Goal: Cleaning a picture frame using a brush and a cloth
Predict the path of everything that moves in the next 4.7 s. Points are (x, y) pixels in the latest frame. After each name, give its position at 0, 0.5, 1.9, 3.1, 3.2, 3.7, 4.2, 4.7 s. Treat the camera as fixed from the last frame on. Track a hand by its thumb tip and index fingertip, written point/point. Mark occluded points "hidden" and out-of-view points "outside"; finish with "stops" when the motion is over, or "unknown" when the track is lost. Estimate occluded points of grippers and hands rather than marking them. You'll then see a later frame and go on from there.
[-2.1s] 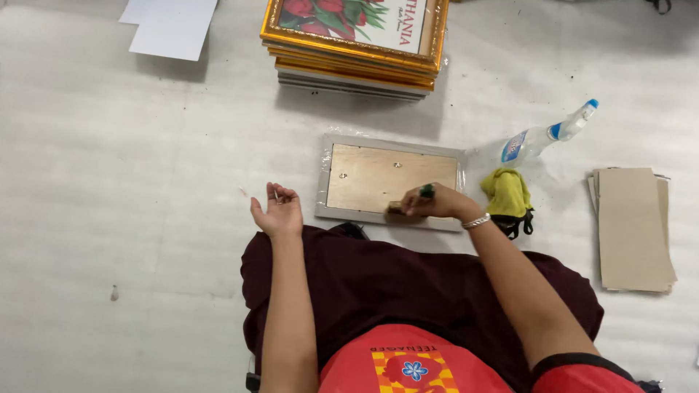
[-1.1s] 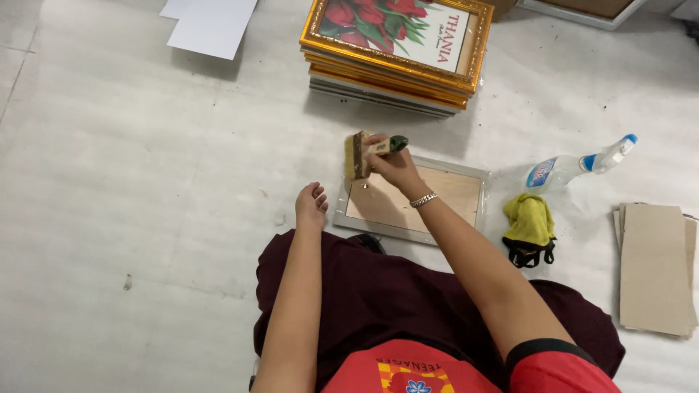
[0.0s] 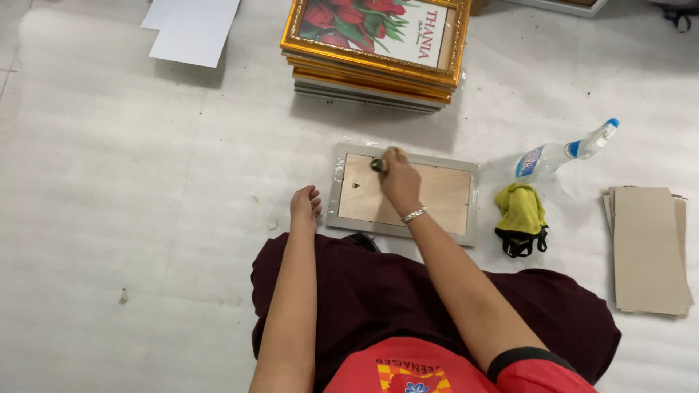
wooden paintbrush with green tip: (389, 160) (384, 178) (429, 221) (433, 215) (444, 196) (404, 212) (382, 197) (366, 163)
right hand: (382, 163)/(384, 151) (379, 183)/(375, 169) (424, 230)/(420, 214) (434, 219)/(430, 208) (444, 199)/(441, 186) (405, 216)/(400, 204) (385, 198)/(379, 185) (363, 169)/(363, 153)

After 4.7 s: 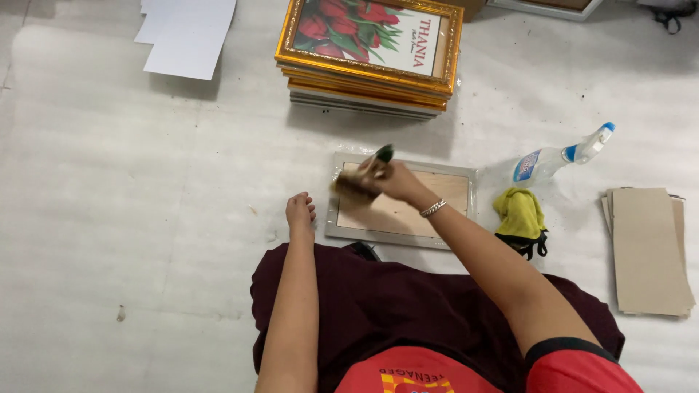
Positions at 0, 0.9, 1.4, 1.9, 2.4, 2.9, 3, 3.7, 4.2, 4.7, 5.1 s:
wooden paintbrush with green tip: (363, 176) (403, 165) (453, 187) (354, 199) (494, 229) (334, 225) (351, 222) (459, 233) (449, 189) (449, 149) (387, 189)
left hand: (304, 196)/(305, 194) (304, 196)/(304, 194) (305, 196)/(306, 194) (302, 197)/(302, 195) (303, 199)/(303, 197) (298, 198)/(298, 198) (298, 199)/(297, 197) (370, 236)/(387, 234) (306, 183)/(303, 181) (323, 203)/(326, 202) (321, 197)/(323, 198)
right hand: (360, 182)/(360, 166) (399, 169)/(405, 164) (450, 194)/(452, 179) (348, 205)/(350, 192) (483, 236)/(492, 221) (332, 230)/(332, 215) (347, 228)/(346, 213) (464, 236)/(456, 221) (450, 196)/(451, 183) (443, 156)/(445, 144) (384, 192)/(380, 180)

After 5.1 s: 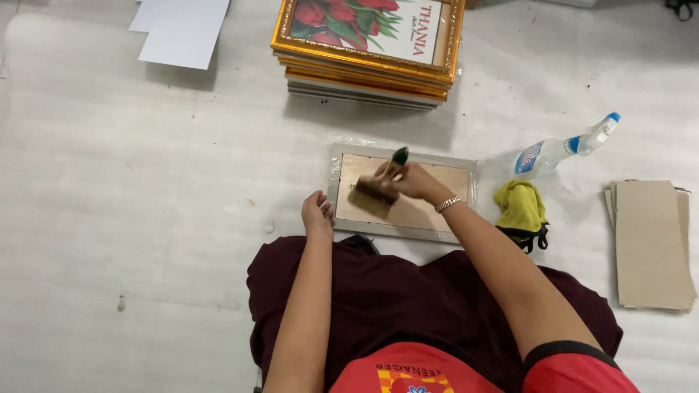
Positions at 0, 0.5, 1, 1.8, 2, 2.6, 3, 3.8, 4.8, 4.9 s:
beige and gold picture frame: (403, 194) (403, 194) (400, 195) (399, 193) (399, 194) (417, 181) (420, 201) (411, 195) (407, 191) (406, 190)
wooden paintbrush with green tip: (382, 183) (357, 199) (459, 135) (465, 127) stops
left hand: (317, 191)/(319, 192) (297, 192)/(307, 192) (341, 195)/(314, 187) (349, 200)/(320, 184) (344, 196)/(323, 184) (335, 193)/(328, 172) (315, 189)/(323, 189) (330, 193)/(329, 193) (358, 221)/(327, 203) (350, 226)/(326, 200)
right hand: (379, 187)/(376, 174) (356, 200)/(351, 191) (455, 144)/(457, 133) (465, 165)/(477, 156) (456, 202)/(467, 188) (510, 184)/(515, 174) (526, 197)/(511, 200) (485, 213)/(488, 207) (431, 232)/(426, 215) (429, 234)/(424, 216)

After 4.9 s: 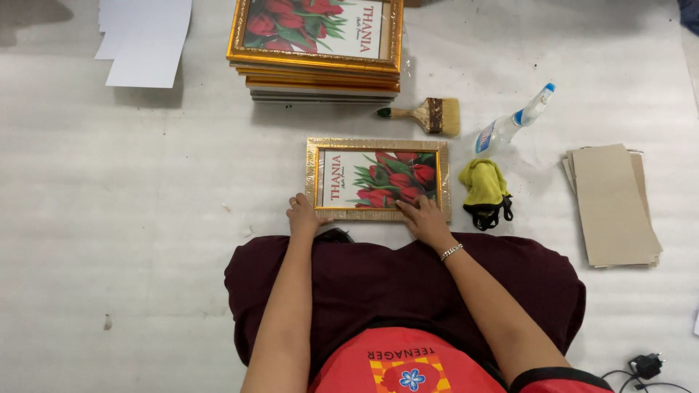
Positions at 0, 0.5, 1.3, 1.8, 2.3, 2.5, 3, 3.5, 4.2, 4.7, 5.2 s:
wooden paintbrush with green tip: (424, 115) (424, 115) (424, 115) (424, 115) (424, 115) (424, 115) (431, 120) (459, 165) (449, 144) (445, 156) (386, 158)
left hand: (330, 222)/(303, 200) (323, 223)/(299, 202) (307, 208)/(310, 198) (304, 189)/(304, 191) (311, 202)/(307, 201) (310, 200)/(289, 191) (307, 185)/(281, 188) stops
right hand: (405, 219)/(398, 203) (435, 207)/(445, 197) (434, 205)/(446, 197) (433, 206)/(446, 197) (444, 196)/(452, 185) (435, 162)/(442, 151) (418, 128)/(416, 120) (452, 166)/(458, 162) (439, 148)/(448, 144) (433, 158)/(443, 152) (390, 164)/(388, 152)

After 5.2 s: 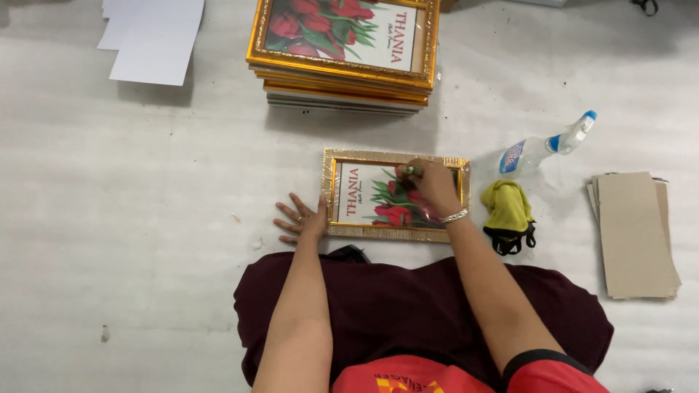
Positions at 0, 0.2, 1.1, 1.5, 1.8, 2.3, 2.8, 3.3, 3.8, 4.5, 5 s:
wooden paintbrush with green tip: (408, 175) (335, 163) (352, 211) (441, 225) (459, 218) (471, 167) (449, 152) (389, 174) (357, 204) (354, 145) (420, 162)
left hand: (321, 193)/(290, 196) (318, 194)/(290, 196) (313, 195)/(289, 197) (314, 195)/(291, 197) (316, 195)/(291, 198) (319, 195)/(292, 196) (318, 194)/(291, 196) (317, 193)/(291, 196) (313, 193)/(292, 196) (326, 195)/(291, 195) (343, 218)/(289, 193)
right hand: (410, 178)/(408, 166) (336, 172)/(333, 158) (348, 214)/(348, 202) (436, 231)/(448, 228) (446, 221)/(460, 219) (461, 169)/(468, 154) (444, 159)/(444, 148) (383, 178)/(381, 164) (358, 209)/(350, 196) (348, 146)/(353, 142) (418, 164)/(421, 153)

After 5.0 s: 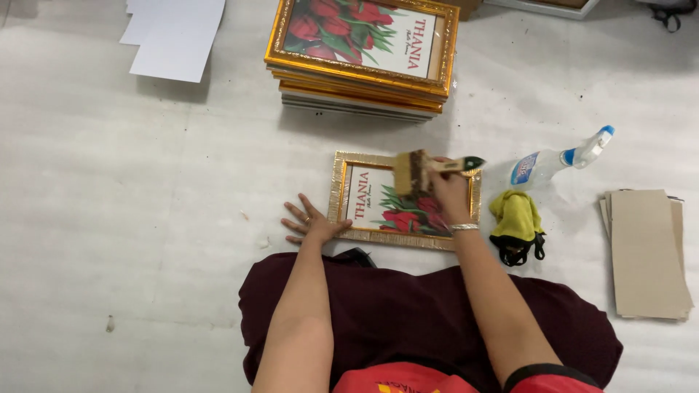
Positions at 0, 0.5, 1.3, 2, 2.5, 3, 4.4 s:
wooden paintbrush with green tip: (431, 169) (388, 183) (421, 201) (508, 231) (513, 181) (473, 177) (375, 175)
left hand: (351, 221)/(299, 195) (324, 198)/(299, 197) (320, 199)/(298, 199) (334, 199)/(297, 197) (335, 200)/(297, 198) (334, 199)/(297, 198) (320, 197)/(298, 199)
right hand: (429, 171)/(432, 160) (375, 188)/(384, 181) (407, 202)/(419, 209) (499, 231)/(510, 231) (506, 181)/(514, 182) (472, 177)/(472, 166) (370, 181)/(372, 172)

